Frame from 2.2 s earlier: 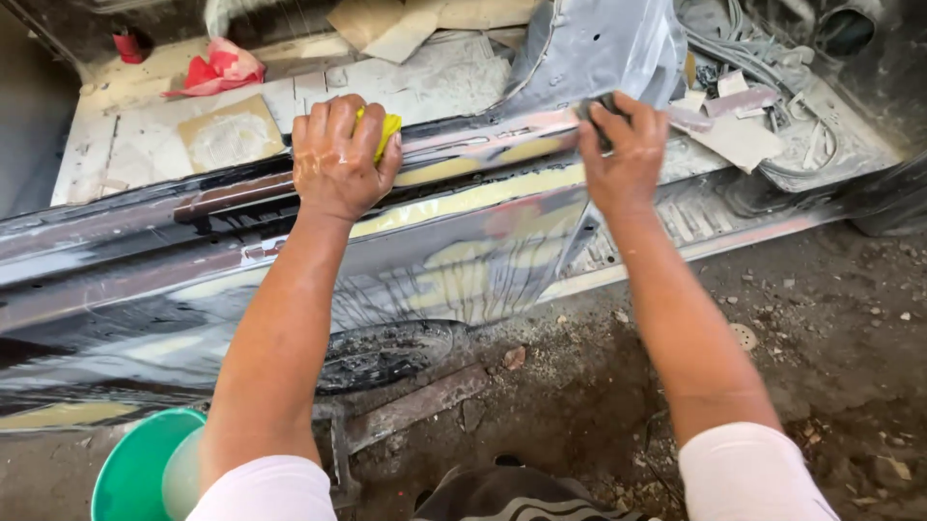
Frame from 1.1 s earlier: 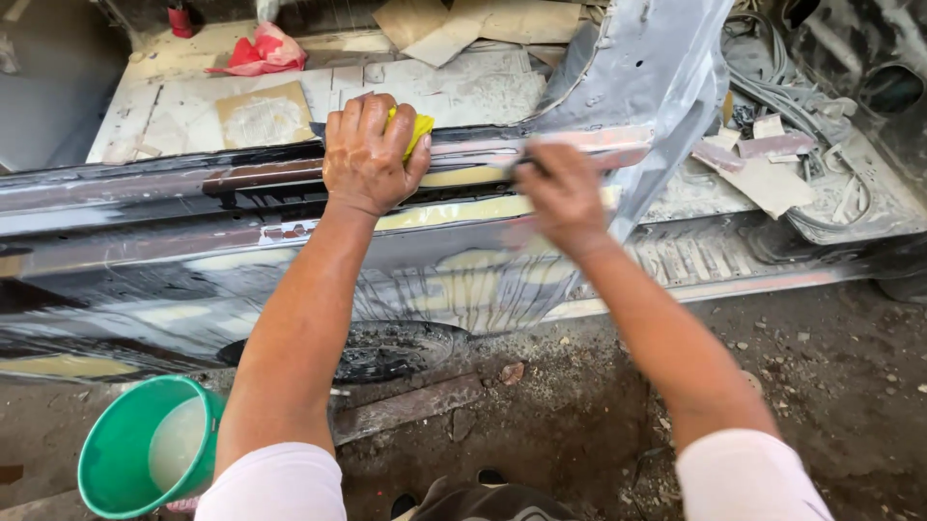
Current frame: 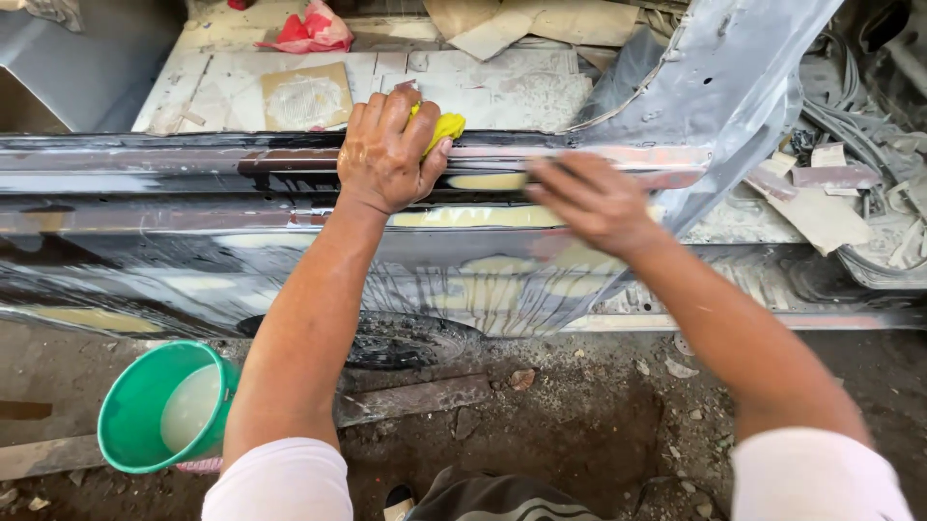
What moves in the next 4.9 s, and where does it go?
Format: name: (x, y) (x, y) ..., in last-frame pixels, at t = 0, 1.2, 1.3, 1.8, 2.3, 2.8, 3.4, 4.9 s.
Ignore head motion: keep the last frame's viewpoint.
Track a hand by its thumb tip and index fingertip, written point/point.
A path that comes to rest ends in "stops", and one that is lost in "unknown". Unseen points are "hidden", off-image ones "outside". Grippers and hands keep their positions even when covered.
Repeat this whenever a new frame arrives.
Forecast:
yellow cloth: (435, 126) (437, 122) (428, 119) (432, 120) (431, 118) (434, 122) (431, 120) (485, 154)
black sanding block: (543, 182) (666, 177) (628, 173) (644, 176) (582, 170) (492, 169) (511, 168) (562, 179)
left hand: (448, 142)/(435, 109) (449, 133)/(434, 104) (448, 131)/(431, 103) (447, 133)/(432, 107) (445, 132)/(430, 106) (447, 134)/(431, 108) (445, 132)/(427, 108) (489, 190)/(505, 173)
right hand: (555, 194)/(537, 184) (655, 189)/(645, 187) (620, 189)/(610, 181) (639, 189)/(624, 180) (584, 199)/(574, 179) (519, 192)/(503, 178) (532, 192)/(515, 177) (587, 207)/(573, 195)

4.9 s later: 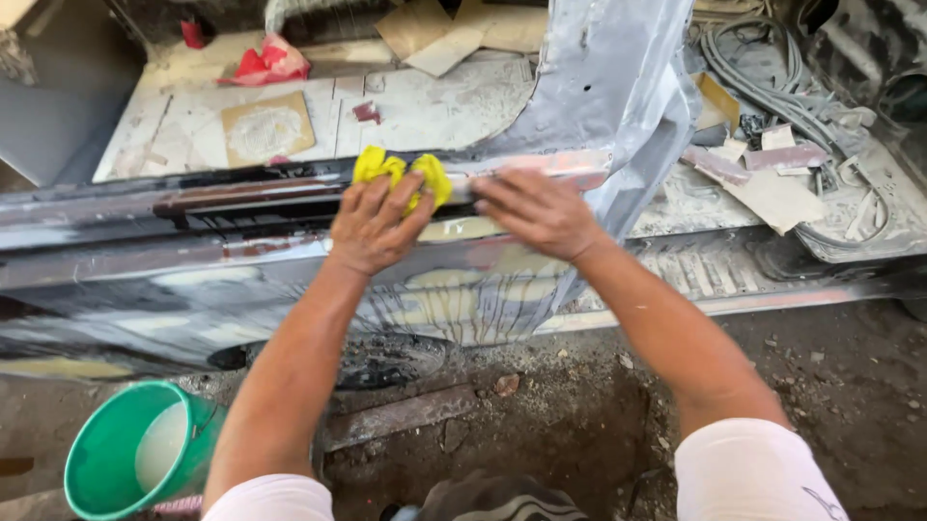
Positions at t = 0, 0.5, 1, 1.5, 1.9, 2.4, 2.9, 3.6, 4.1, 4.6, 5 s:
yellow cloth: (401, 174) (378, 183) (329, 185) (317, 199) (311, 201) (322, 207) (337, 196) (338, 192) (328, 192) (265, 200) (239, 201)
black sanding block: (481, 190) (508, 192) (448, 197) (408, 213) (532, 205) (482, 217) (418, 217) (444, 206) (409, 206) (494, 205) (387, 206)
left hand: (412, 207)/(421, 189) (408, 219)/(404, 204) (368, 214)/(353, 199) (358, 216)/(341, 202) (356, 226)/(340, 207) (360, 232)/(350, 214) (379, 214)/(362, 199) (379, 208)/(361, 196) (367, 207)/(348, 195) (309, 209)/(288, 198) (284, 211)/(264, 197)
right hand: (509, 214)/(492, 204) (523, 208)/(509, 199) (472, 220)/(449, 208) (443, 231)/(416, 220) (534, 220)/(520, 217) (502, 233)/(474, 224) (452, 234)/(425, 221) (470, 223)/(450, 210) (440, 221)/(417, 211) (505, 220)/(485, 210) (416, 215)/(388, 208)

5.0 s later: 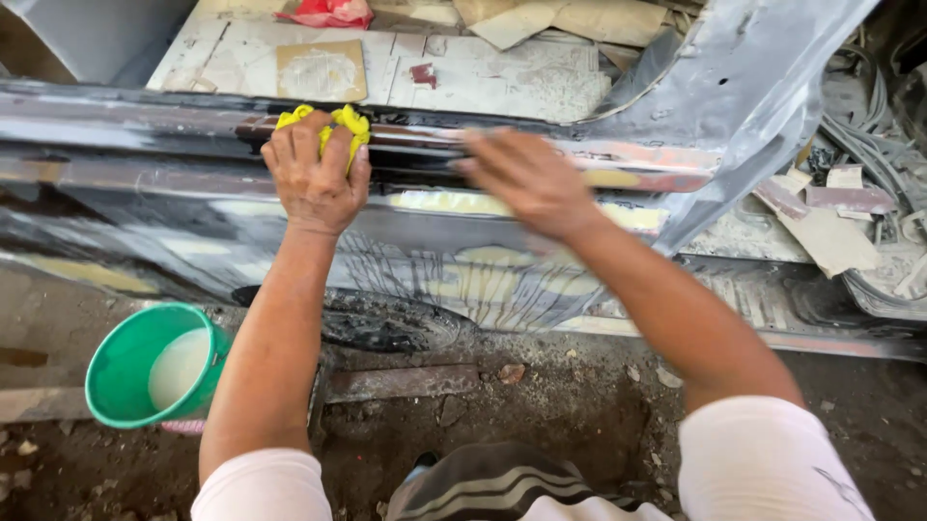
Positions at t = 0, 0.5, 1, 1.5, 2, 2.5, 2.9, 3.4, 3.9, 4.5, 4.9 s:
yellow cloth: (324, 126) (370, 135) (601, 160) (598, 154) (698, 149) (529, 138) (392, 120) (351, 122) (357, 126) (346, 141) (452, 184)
black sanding block: (469, 159) (430, 167) (728, 167) (757, 194) (712, 223) (701, 172) (462, 146) (487, 163) (594, 167) (477, 181) (500, 183)
left hand: (366, 145)/(350, 127) (407, 160)/(392, 139) (601, 203)/(624, 189) (600, 203)/(622, 186) (677, 197)/(710, 176) (515, 167)/(552, 158) (414, 159)/(411, 131) (383, 159)/(373, 131) (389, 161)/(379, 133) (375, 170)/(378, 148) (461, 210)/(466, 190)
right hand: (496, 174)/(471, 161) (465, 183)/(444, 168) (709, 181)/(726, 169) (735, 210)/(757, 192) (698, 237)/(711, 218) (685, 196)/(697, 178) (480, 169)/(471, 156) (495, 178)/(484, 169) (581, 182)/(576, 177) (498, 206)/(480, 190) (496, 202)/(496, 192)

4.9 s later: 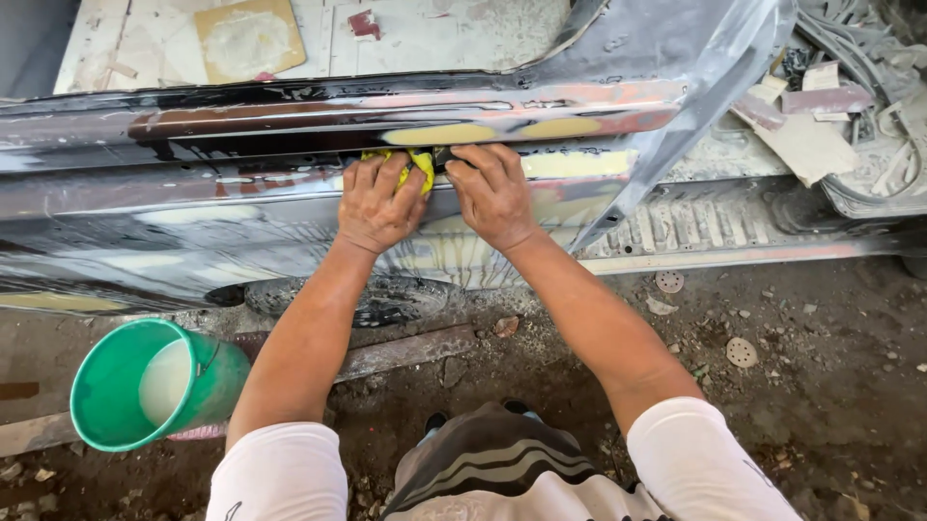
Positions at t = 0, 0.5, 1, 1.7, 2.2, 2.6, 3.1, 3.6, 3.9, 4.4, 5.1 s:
yellow cloth: (401, 165) (394, 164) (424, 157) (449, 149) (433, 164) (420, 154) (423, 157) (455, 153) (473, 152) (481, 148) (411, 156)
black sanding block: (452, 158) (535, 163) (575, 162) (542, 158) (522, 170) (594, 155) (583, 157) (600, 153) (603, 150) (638, 123) (538, 159)
left hand: (418, 192)/(418, 170) (420, 189)/(417, 170) (442, 188)/(444, 165) (463, 180)/(458, 155) (444, 186)/(438, 161) (439, 188)/(432, 162) (445, 190)/(437, 165) (471, 187)/(465, 161) (486, 187)/(485, 160) (495, 182)/(489, 156) (418, 194)/(417, 166)
right hand: (452, 179)/(449, 169) (526, 182)/(529, 166) (576, 185)/(567, 164) (535, 179)/(527, 164) (515, 185)/(510, 170) (565, 176)/(565, 162) (566, 179)/(563, 162) (575, 172)/(574, 156) (584, 169)/(576, 161) (625, 152)/(621, 136) (550, 187)/(535, 174)

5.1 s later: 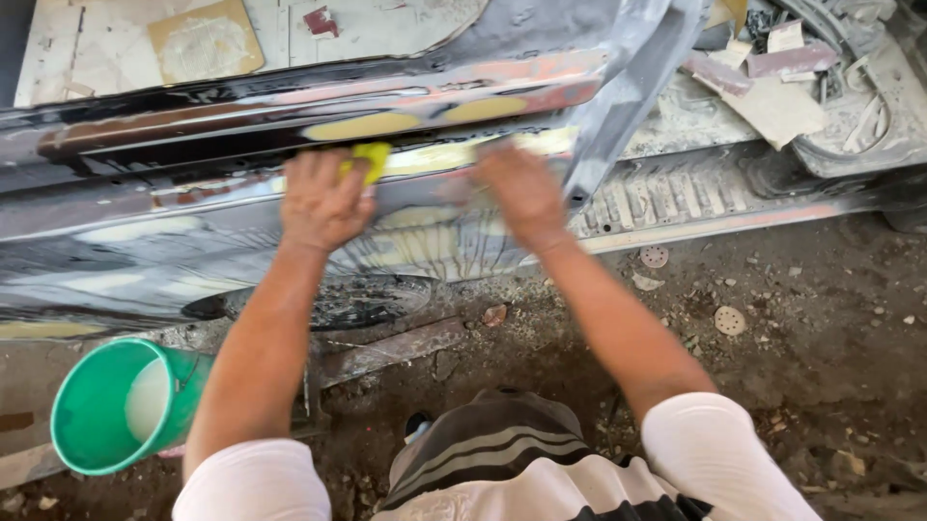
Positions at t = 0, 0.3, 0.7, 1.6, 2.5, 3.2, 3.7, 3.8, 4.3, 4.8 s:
yellow cloth: (361, 158) (300, 174) (273, 173) (545, 133) (327, 180) (207, 188) (231, 185) (234, 185) (263, 180) (322, 172)
black sanding block: (490, 152) (436, 164) (490, 155) (605, 159) (519, 149) (492, 155) (480, 159) (540, 152) (510, 152) (465, 161)
left hand: (371, 194)/(367, 167) (312, 197)/(303, 175) (291, 198)/(281, 179) (538, 162)/(538, 147) (334, 216)/(340, 196) (242, 199)/(222, 188) (264, 198)/(247, 185) (268, 195)/(251, 183) (296, 194)/(278, 180) (351, 191)/(337, 173)
right hand: (504, 179)/(487, 168) (433, 188)/(424, 167) (475, 176)/(471, 158) (604, 172)/(608, 151) (497, 172)/(496, 154) (470, 177)/(462, 164) (472, 177)/(460, 168) (526, 167)/(518, 152) (497, 172)/(488, 162) (462, 184)/(452, 170)

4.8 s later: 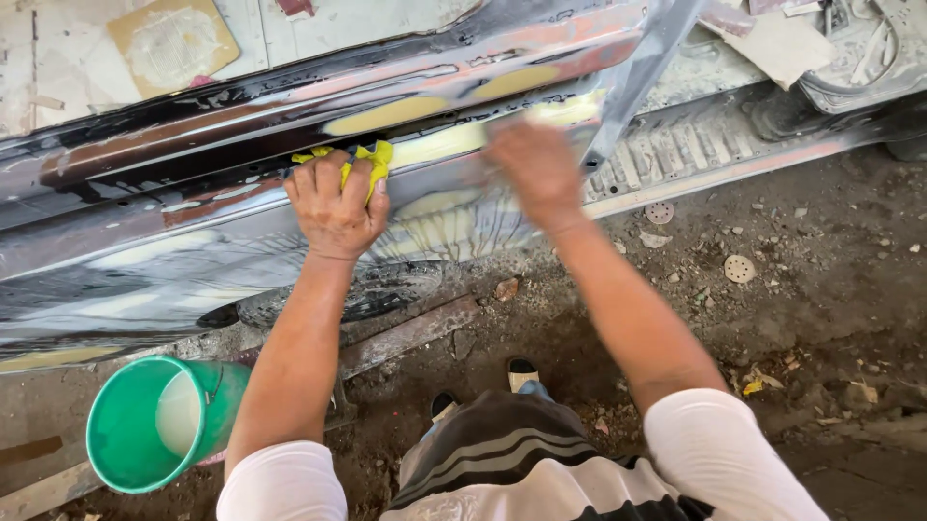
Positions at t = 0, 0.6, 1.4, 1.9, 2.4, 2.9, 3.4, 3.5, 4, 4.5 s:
yellow cloth: (352, 161) (351, 163) (341, 162) (343, 161) (346, 156) (345, 158) (338, 161) (334, 160) (310, 169) (290, 179)
black sanding block: (503, 133) (500, 134) (542, 115) (569, 110) (596, 95) (603, 97) (458, 143) (565, 118) (392, 158) (348, 166)
left hand: (384, 179)/(368, 160) (383, 179)/(369, 162) (376, 178)/(361, 161) (376, 177)/(361, 162) (379, 175)/(363, 159) (376, 175)/(361, 159) (369, 175)/(353, 158) (366, 177)/(350, 160) (338, 184)/(325, 168) (298, 192)/(287, 178)
right hand: (500, 159)/(490, 145) (495, 160)/(486, 150) (513, 142)/(506, 131) (556, 133)/(548, 119) (586, 116)/(579, 103) (593, 120)/(589, 107) (471, 164)/(448, 154) (535, 139)/(531, 123) (410, 183)/(388, 171) (361, 195)/(340, 176)

